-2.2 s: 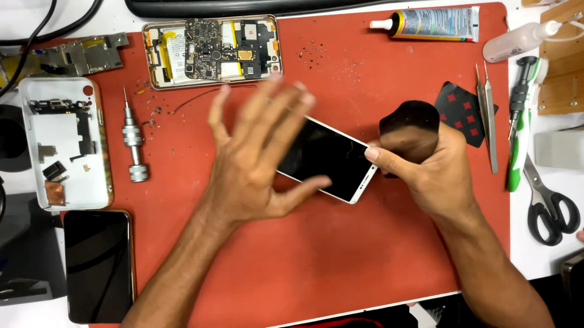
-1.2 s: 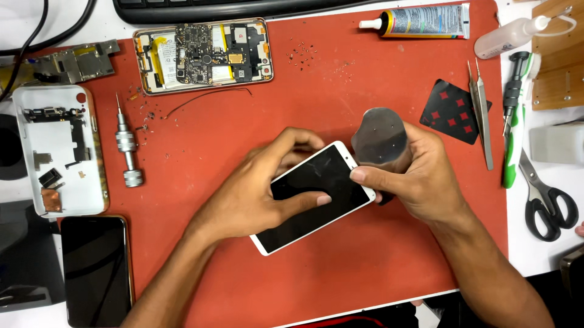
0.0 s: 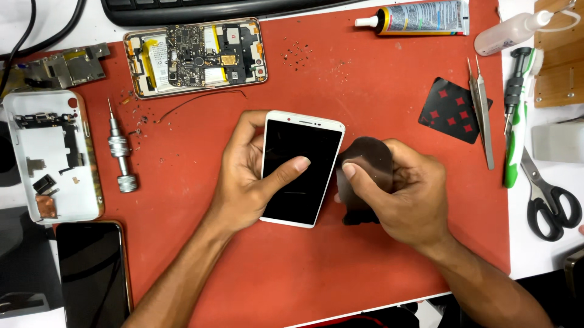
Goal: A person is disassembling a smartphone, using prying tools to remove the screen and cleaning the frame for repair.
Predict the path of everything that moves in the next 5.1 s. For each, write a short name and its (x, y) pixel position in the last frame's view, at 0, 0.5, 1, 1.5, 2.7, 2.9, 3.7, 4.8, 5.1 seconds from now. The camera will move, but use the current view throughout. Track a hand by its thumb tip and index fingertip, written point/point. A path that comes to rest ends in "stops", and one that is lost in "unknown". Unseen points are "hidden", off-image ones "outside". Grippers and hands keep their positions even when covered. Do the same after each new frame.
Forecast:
white smartphone: (299, 169) (307, 180) (313, 177) (303, 178) (303, 170) (303, 169) (299, 178) stops
thin metal prying sheet: (364, 179) (367, 188) (366, 188) (363, 178) (362, 182) (362, 176) (354, 167) stops
left hand: (305, 161)/(283, 130) (315, 180)/(287, 155) (320, 181)/(299, 162) (312, 173)/(288, 155) (303, 160)/(291, 127) (308, 158)/(293, 105) (307, 156)/(297, 107) stops
right hand: (348, 165)/(357, 171) (357, 169)/(395, 204) (355, 168)/(395, 202) (343, 156)/(389, 179) (348, 162)/(371, 188) (352, 153)/(358, 172) (347, 139)/(353, 162) (350, 137)/(368, 169) (350, 136)/(366, 169)

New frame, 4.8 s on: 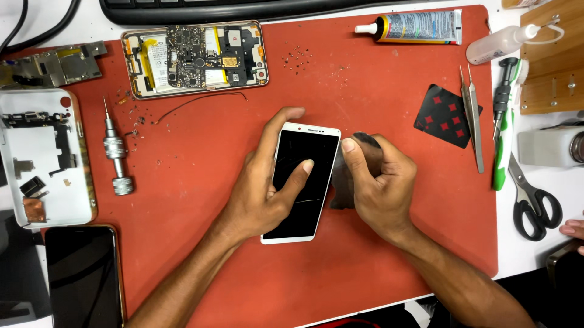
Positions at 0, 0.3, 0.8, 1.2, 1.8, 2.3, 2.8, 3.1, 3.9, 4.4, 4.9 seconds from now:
white smartphone: (300, 183) (301, 183) (302, 183) (302, 182) (302, 190) (297, 187) (279, 163) (292, 179) stops
thin metal prying sheet: (354, 170) (354, 170) (355, 170) (357, 169) (377, 146) (377, 151) (385, 153) (380, 163) (374, 160) (373, 173) (369, 159)
left hand: (310, 161)/(302, 112) (310, 161)/(301, 113) (310, 161)/(302, 115) (310, 160)/(302, 114) (313, 169)/(306, 114) (311, 171)/(302, 104) (309, 187)/(319, 98) (325, 207)/(337, 137) (339, 198)/(336, 144) stops
right hand: (349, 141)/(367, 173) (349, 141)/(365, 172) (353, 139)/(361, 170) (355, 138)/(357, 163) (389, 115)/(380, 125) (343, 158)/(363, 144) (350, 159)/(369, 151) (362, 144)/(358, 145) (355, 143)/(358, 150) (357, 167)/(388, 187) (351, 149)/(354, 146)

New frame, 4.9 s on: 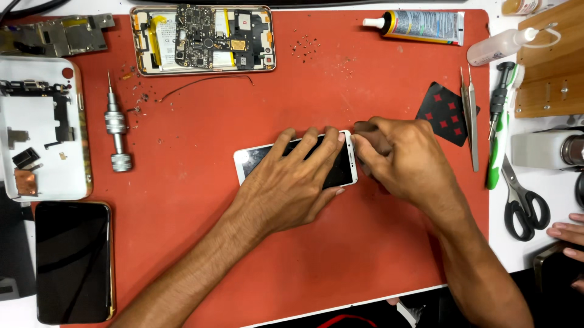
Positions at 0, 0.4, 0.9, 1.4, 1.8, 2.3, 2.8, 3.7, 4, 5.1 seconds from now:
white smartphone: (295, 166) (295, 165) (295, 165) (295, 167) (295, 165) (296, 166) (297, 165) (296, 153) stops
thin metal prying sheet: (372, 148) (375, 150) (373, 153) (371, 156) (371, 149) (372, 147) (398, 140) (442, 91) stops
translucent needle-tip squeeze bottle: (497, 46) (497, 46) (497, 46) (497, 46) (497, 46) (497, 46) (497, 46) (505, 45) (513, 41) (365, 115)
left hand: (341, 188)/(340, 133) (341, 186)/(338, 132) (343, 186)/(337, 133) (343, 185)/(338, 134) (342, 187)/(340, 133) (342, 188)/(340, 134) (341, 187)/(337, 138) (338, 173)/(338, 132) (314, 140)/(321, 116) (366, 103)/(389, 103)
right hand: (355, 137)/(357, 136) (359, 139)/(368, 149) (358, 147)/(379, 159) (358, 154)/(375, 166) (354, 143)/(351, 140) (355, 137)/(357, 138) (369, 129)/(384, 116) (486, 47)/(573, 23) (500, 38)/(545, 22) (350, 127)/(353, 99)

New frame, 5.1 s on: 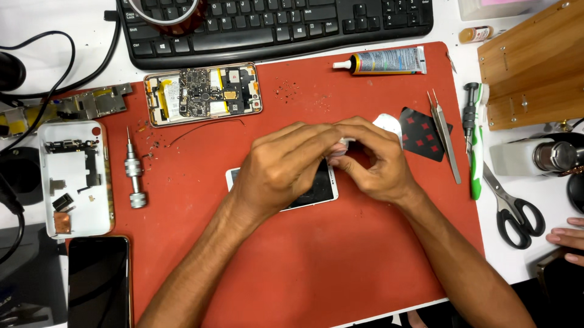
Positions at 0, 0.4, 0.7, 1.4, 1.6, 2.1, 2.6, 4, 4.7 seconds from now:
translucent needle-tip squeeze bottle: (339, 147) (367, 141) (367, 153) (367, 149) (369, 149) (366, 148) (367, 148) (368, 174) (361, 158)
left hand: (331, 139)/(348, 138) (339, 216)/(309, 139) (331, 205)/(311, 155) stops
right hand: (328, 157)/(328, 134) (354, 155)/(352, 131) (359, 160)/(347, 145) (365, 155)/(344, 147) (371, 153)/(349, 147) (365, 152)/(345, 146) (363, 154)/(345, 146) (364, 182)/(342, 173) (351, 172)/(349, 143)

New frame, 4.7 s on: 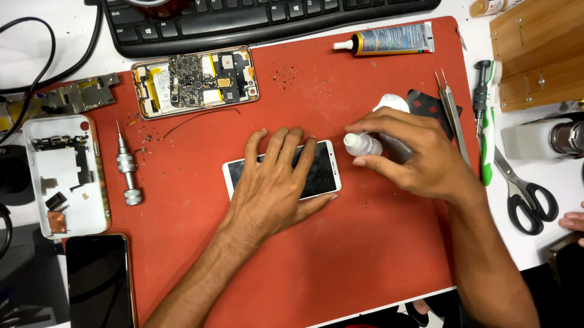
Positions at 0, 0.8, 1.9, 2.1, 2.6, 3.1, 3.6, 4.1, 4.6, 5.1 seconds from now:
thin metal prying sheet: (391, 114) (391, 114) (391, 114) (391, 114) (391, 114) (391, 114) (391, 114) (391, 114) (391, 114) (391, 132)
translucent needle-tip squeeze bottle: (364, 145) (345, 149) (354, 142) (353, 142) (358, 142) (359, 144) (357, 139) (441, 58) (436, 61) (436, 61)
left hand: (335, 194)/(309, 140) (398, 143)/(399, 152) (350, 127)/(347, 111) (351, 129)/(348, 113) (350, 126)/(350, 112) (355, 131)/(354, 118) (361, 129)/(363, 117) (329, 154)/(317, 123) (327, 201)/(312, 136) (328, 196)/(317, 141)
right hand: (354, 161)/(352, 130) (352, 141)/(364, 91) (343, 163)/(361, 123) (343, 163)/(361, 123) (345, 162)/(365, 124) (345, 163)/(366, 128) (343, 155)/(365, 125) (430, 62)/(462, 44) (440, 67)/(507, 83) (369, 137)/(407, 111)

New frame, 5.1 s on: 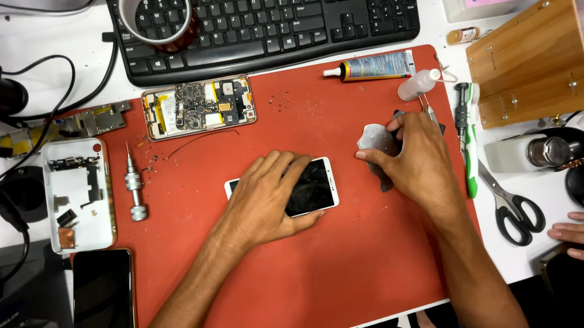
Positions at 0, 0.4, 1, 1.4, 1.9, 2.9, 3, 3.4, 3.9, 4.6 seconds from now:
white smartphone: (282, 192) (280, 186) (289, 172) (295, 175) (298, 188) (283, 202) (283, 203) (282, 203) stops
thin metal prying sheet: (377, 150) (379, 139) (375, 139) (333, 217) (354, 211) (375, 166) (363, 171) (353, 184) (346, 182) (342, 187)
left hand: (321, 211)/(309, 160) (316, 203)/(305, 147) (319, 186)/(293, 128) (322, 194)/(299, 134) (325, 211)/(312, 149) (320, 221)/(310, 176) (321, 222)/(309, 176) (329, 219)/(308, 173) (330, 218)/(309, 176) (329, 218)/(309, 182)
right hand: (359, 155)/(393, 131) (356, 146)/(380, 120) (355, 143)/(372, 124) (314, 232)/(325, 226) (324, 219)/(332, 219) (361, 158)/(359, 158) (346, 164)/(348, 167) (336, 175)/(341, 188) (337, 181)/(337, 188) (339, 186)/(344, 194)

